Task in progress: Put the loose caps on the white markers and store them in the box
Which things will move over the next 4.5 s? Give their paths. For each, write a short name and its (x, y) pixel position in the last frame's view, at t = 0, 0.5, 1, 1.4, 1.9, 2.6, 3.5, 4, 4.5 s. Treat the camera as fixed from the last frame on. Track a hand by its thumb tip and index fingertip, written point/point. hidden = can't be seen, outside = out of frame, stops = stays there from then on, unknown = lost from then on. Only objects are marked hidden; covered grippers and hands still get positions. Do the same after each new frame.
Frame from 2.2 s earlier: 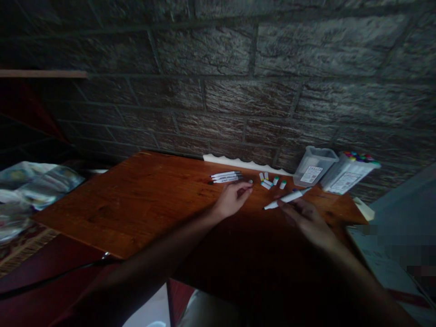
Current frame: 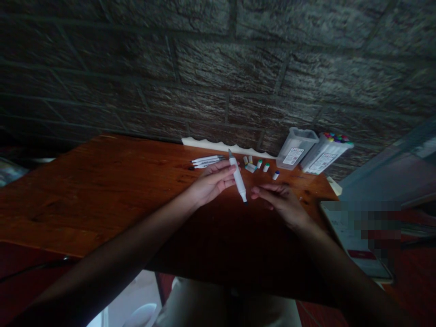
white dual-tip marker (teal): (238, 177) (240, 181) (243, 195) (232, 173) (226, 169) (225, 168) (217, 162) (225, 166) (230, 163)
white cap with teal end: (249, 169) (249, 169) (249, 169) (249, 169) (249, 169) (249, 169) (247, 169) (255, 185) (253, 180)
left hand: (236, 170)/(238, 164) (238, 178)/(244, 166) (243, 196)/(249, 183) (230, 163)/(233, 159) (223, 157)/(228, 152) (223, 159)/(229, 148) (219, 153)/(221, 148) (224, 157)/(225, 152) (224, 158)/(224, 151)
right hand: (256, 190)/(251, 193) (255, 189)/(253, 194) (254, 189)/(250, 192) (254, 190)/(252, 194) (254, 191)/(252, 195) (254, 191)/(252, 193) (245, 176)/(245, 167) (257, 184)/(255, 180) (258, 183)/(256, 180)

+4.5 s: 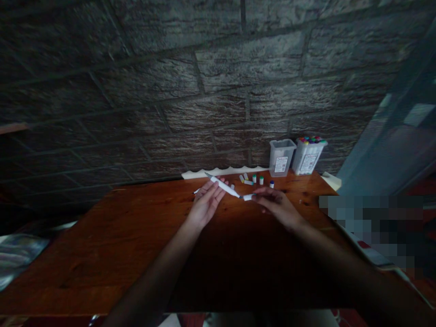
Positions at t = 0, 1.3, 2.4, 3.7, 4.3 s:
white dual-tip marker (teal): (225, 187) (238, 196) (263, 191) (235, 194) (226, 187)
white cap with teal end: (249, 197) (252, 205) hidden (247, 198) (240, 190)
left hand: (219, 184)/(218, 177) (235, 197)/(236, 191) (221, 184)/(224, 188) (227, 188)/(229, 196) (220, 183)/(222, 185)
right hand: (253, 198)/(253, 196) (247, 205)/(242, 206) (261, 189)/(257, 200) (251, 203)/(248, 195) (258, 197)/(257, 192)

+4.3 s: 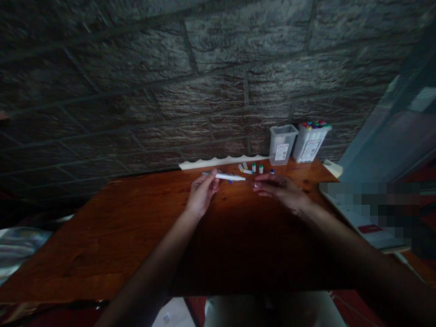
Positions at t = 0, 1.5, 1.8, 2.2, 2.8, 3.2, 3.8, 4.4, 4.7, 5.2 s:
white dual-tip marker (teal): (224, 176) (249, 185) (258, 182) (261, 182) (257, 179) (260, 180) (267, 177) (272, 168) (265, 178) (271, 185)
white cap with teal end: (239, 179) hidden hidden hidden (254, 197) (246, 192) (237, 186) (240, 190) (240, 190) (249, 196)
left hand: (217, 172)/(220, 174) (227, 177)/(231, 177) (224, 175)/(229, 178) (225, 176)/(229, 180) (232, 183)/(234, 187) (246, 200)/(247, 198) (238, 191)/(238, 185) (241, 194)/(241, 189) (243, 196)/(242, 190) (250, 203)/(252, 195)
right hand: (258, 185)/(256, 180) (252, 188)/(244, 195) (257, 179)/(249, 184) (260, 174)/(260, 189) (254, 186)/(253, 180) (251, 188)/(251, 187) (263, 174)/(262, 176) (267, 170)/(263, 178) (257, 179)/(256, 191) (259, 182)/(269, 196)

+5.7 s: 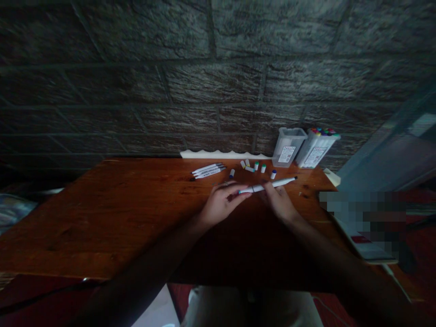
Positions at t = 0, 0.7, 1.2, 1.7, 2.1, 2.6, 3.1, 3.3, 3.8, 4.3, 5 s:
white dual-tip marker (teal): (272, 184) (264, 179) (273, 185) (273, 188) (269, 182) (218, 153) (213, 165) (227, 169) (246, 183) (249, 188) (258, 208)
white cap with teal end: (246, 191) (243, 189) (246, 190) (249, 195) (242, 185) hidden hidden hidden hidden (233, 191) (233, 191)
white cap with teal end: (250, 169) (250, 169) (250, 169) (250, 169) (250, 169) (249, 168) (263, 179) (267, 174) (278, 168) (266, 184) (273, 207)
left hand: (249, 196)/(251, 188) (247, 194)/(248, 191) (248, 197)/(250, 187) (251, 202)/(256, 194) (244, 189)/(246, 183) (219, 163)/(221, 164) (230, 181)/(229, 172) (232, 182)/(232, 178) (239, 183)/(238, 195) (244, 192)/(243, 196) (257, 214)/(258, 214)
right hand: (260, 179)/(267, 193) (260, 179)/(257, 183) (264, 178)/(270, 190) unknown

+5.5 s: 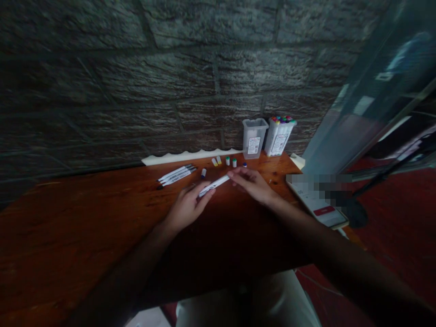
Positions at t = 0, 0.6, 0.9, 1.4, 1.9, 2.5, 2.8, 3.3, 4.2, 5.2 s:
white dual-tip marker (teal): (214, 185) (219, 185) (223, 182) (224, 184) (206, 177) (205, 188) (203, 192) (205, 196) (249, 142) (251, 136)
white cap with teal end: (202, 193) (205, 196) (209, 190) (212, 189) (181, 169) (187, 173) (189, 175) (193, 176) (234, 162) hidden
white cap with teal end: (228, 177) (235, 170) (239, 172) (236, 179) (228, 184) (219, 204) (215, 210) (214, 220) (265, 118) hidden
left hand: (215, 193)/(216, 186) (217, 197)/(218, 193) (216, 195)/(217, 188) (216, 195)/(217, 188) (187, 172)/(186, 165) (192, 176)/(191, 163) (193, 177)/(192, 167) (196, 179)/(197, 169) (186, 171)/(194, 171) (184, 173)/(189, 176)
right hand: (230, 172)/(229, 177) (230, 179)/(227, 170) (230, 182)/(229, 171) (229, 187)/(229, 176) (223, 192)/(220, 181) (217, 213)/(218, 205) (215, 223)/(219, 219) (213, 220)/(213, 217) (247, 142)/(256, 119) (249, 127)/(251, 130)

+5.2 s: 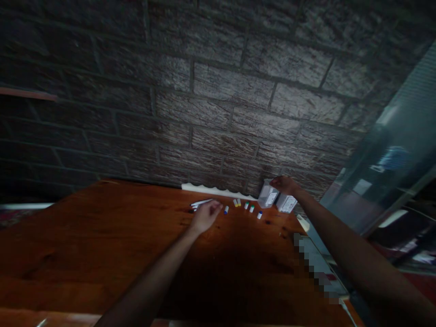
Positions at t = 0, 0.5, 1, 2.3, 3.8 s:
white dual-tip marker: (202, 203) (206, 202) (209, 208) (212, 203) (238, 225)
left hand: (223, 206)/(223, 208) (209, 209)/(208, 199) (210, 215)/(213, 210) (218, 205)/(218, 202) (241, 225)/(243, 228)
right hand: (271, 185)/(272, 187) (254, 206)/(251, 206) (247, 217)/(243, 218) (240, 223)/(236, 225) (249, 213)/(246, 216)

